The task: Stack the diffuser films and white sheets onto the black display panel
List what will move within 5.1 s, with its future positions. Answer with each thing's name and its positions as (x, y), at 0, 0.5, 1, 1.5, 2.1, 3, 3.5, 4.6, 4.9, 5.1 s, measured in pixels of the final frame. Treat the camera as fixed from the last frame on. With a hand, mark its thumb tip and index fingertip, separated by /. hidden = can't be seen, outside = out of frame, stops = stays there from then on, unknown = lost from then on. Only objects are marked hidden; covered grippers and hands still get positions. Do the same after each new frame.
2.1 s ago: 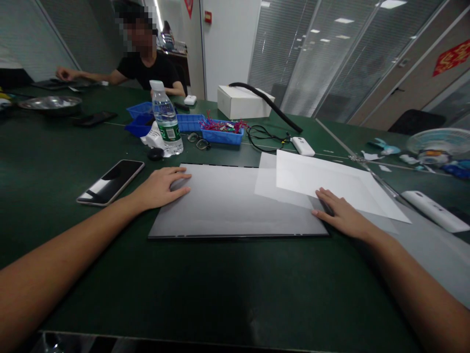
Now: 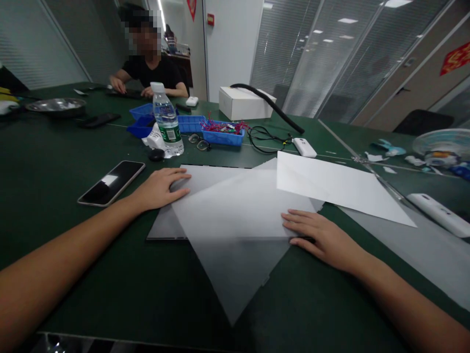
translucent diffuser film: (243, 224) (256, 215) (257, 204) (248, 204) (241, 202) stops
white sheet: (336, 184) (336, 184) (336, 184) (336, 184) (336, 184) (330, 180) (328, 178) (267, 201) (264, 201) (255, 202)
right hand: (294, 239)/(282, 223) (296, 237)/(286, 228) (289, 253)/(271, 240) (298, 225)/(290, 213) (306, 216)/(300, 210) unknown

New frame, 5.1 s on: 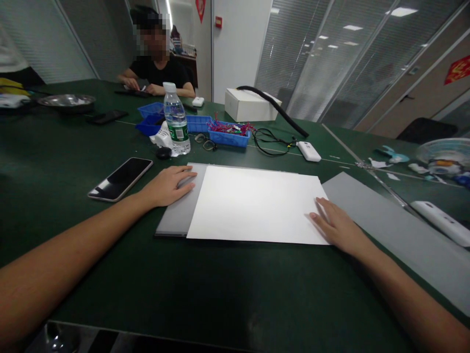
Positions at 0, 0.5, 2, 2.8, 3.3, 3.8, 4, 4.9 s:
white sheet: (259, 203) (241, 204) (242, 203) (243, 205) (244, 203) (240, 199) (239, 199) (248, 199)
right hand: (312, 215)/(313, 200) (306, 226)/(298, 205) (301, 242)/(292, 211) (301, 243)/(292, 212) (300, 242)/(293, 210) (297, 237)/(292, 209) (296, 236)/(292, 209) (303, 244)/(304, 215)

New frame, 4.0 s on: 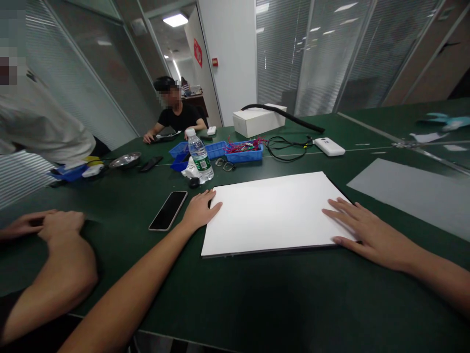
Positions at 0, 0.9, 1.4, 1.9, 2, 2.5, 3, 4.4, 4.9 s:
white sheet: (266, 211) (273, 208) (282, 208) stops
translucent diffuser film: (419, 195) (419, 195) (419, 195) (419, 195) (419, 195) (447, 197) (469, 209) (325, 218) (304, 216)
left hand: (221, 203)/(217, 193) (223, 202)/(222, 193) (218, 208)/(219, 200) (213, 248)/(211, 226) (214, 247)/(212, 226) (212, 249)/(211, 227) (214, 268)/(211, 234) stops
right hand: (336, 239)/(324, 211) (346, 247)/(340, 215) unknown

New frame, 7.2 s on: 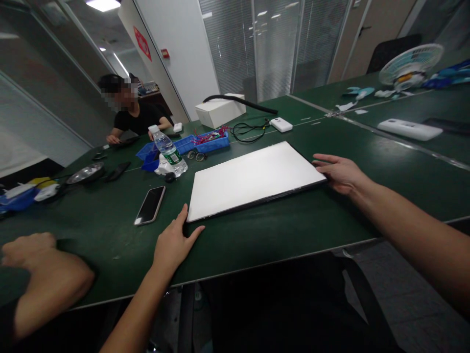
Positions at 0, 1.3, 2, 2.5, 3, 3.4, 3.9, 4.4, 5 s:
black display panel: (248, 180) (273, 181) (367, 148) (377, 141) (373, 144) (372, 154) (375, 148) (372, 141) (303, 181)
white sheet: (248, 179) (275, 180) hidden hidden (377, 139) (375, 145) (384, 137) (365, 145) (365, 145)
translucent diffuser film: (248, 179) (277, 181) hidden hidden hidden (376, 145) (384, 137) (365, 145) (365, 145)
left hand: (199, 225)/(187, 207) (203, 226)/(212, 216) (191, 231)/(190, 224) (191, 232)/(190, 224) (191, 232)/(190, 223) (191, 232)/(190, 223) (192, 232)/(190, 223) (191, 232)/(190, 223) (190, 230)/(187, 218)
right hand: (315, 166)/(309, 155) (314, 194)/(300, 190) (392, 150)/(389, 139) (377, 143)/(378, 143) (366, 145)/(366, 145) (357, 155)/(354, 153) (362, 150)/(360, 148) (364, 139)/(361, 136) (302, 198)/(284, 192)

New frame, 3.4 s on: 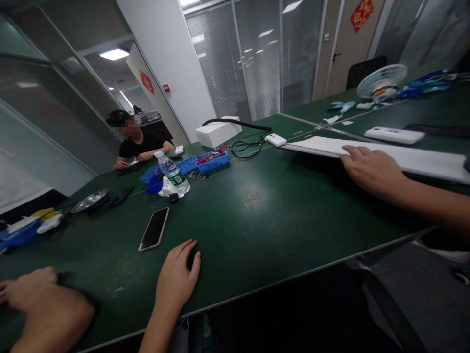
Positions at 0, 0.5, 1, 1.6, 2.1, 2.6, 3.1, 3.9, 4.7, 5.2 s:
black display panel: (363, 160) (365, 154) (361, 149) (303, 190) (257, 204) stops
translucent diffuser film: hidden hidden hidden hidden hidden hidden (360, 163) (296, 178) (259, 205) (255, 205)
white sheet: (363, 152) (369, 145) (354, 153) stops
translucent diffuser film: (363, 152) (369, 145) (349, 155) stops
left hand: (198, 252)/(196, 243) (199, 252)/(197, 242) (198, 252)/(196, 242) (197, 250)/(193, 238) (207, 258)/(206, 239) (209, 257)/(207, 241) (209, 257)/(207, 241) (208, 256)/(207, 240) (208, 256)/(204, 239) (208, 257)/(204, 243)
right hand: (350, 162)/(347, 160) (354, 157)/(352, 155) (353, 147)/(350, 145) (304, 207)/(287, 203) (286, 223)/(271, 216) (333, 166)/(349, 159) (337, 172)/(344, 166) (301, 193)/(285, 191) (284, 225)/(269, 225) (292, 205)/(279, 198)

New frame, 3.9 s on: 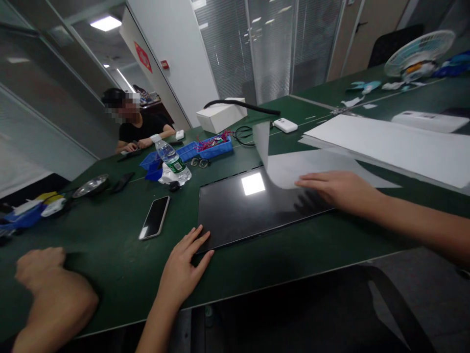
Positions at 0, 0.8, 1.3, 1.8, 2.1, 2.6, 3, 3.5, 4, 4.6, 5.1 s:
translucent diffuser film: (312, 170) (267, 198) (262, 198) (262, 199) (262, 199) (262, 199) (262, 199) (262, 199) hidden hidden hidden
white sheet: (389, 143) (389, 143) (389, 143) (388, 145) (387, 145) (386, 143) (357, 139) (279, 186) (262, 197) stops
right hand: (316, 186)/(297, 183) (295, 222)/(278, 221) (305, 199)/(289, 191) unknown

